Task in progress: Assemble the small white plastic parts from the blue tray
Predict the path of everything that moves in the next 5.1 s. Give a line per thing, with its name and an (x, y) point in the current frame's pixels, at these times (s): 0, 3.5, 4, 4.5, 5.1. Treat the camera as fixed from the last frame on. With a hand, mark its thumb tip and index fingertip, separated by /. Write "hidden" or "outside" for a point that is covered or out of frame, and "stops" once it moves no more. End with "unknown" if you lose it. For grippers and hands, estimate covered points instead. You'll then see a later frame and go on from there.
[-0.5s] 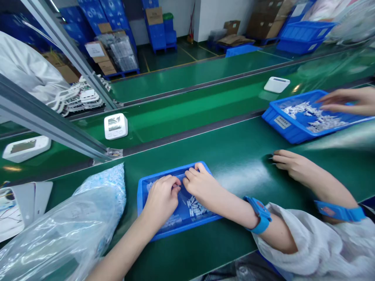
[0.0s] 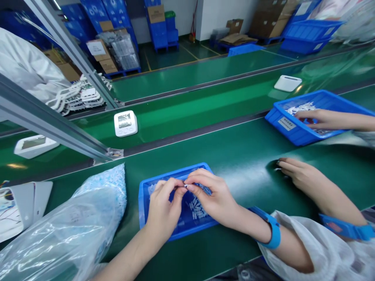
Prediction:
small white plastic part: (185, 185) (183, 190) (184, 186) (184, 187) (190, 191)
right hand: (189, 185)/(184, 187) (182, 195)/(182, 191) (184, 187)/(186, 189) (186, 188)/(186, 192) (191, 187)/(207, 196)

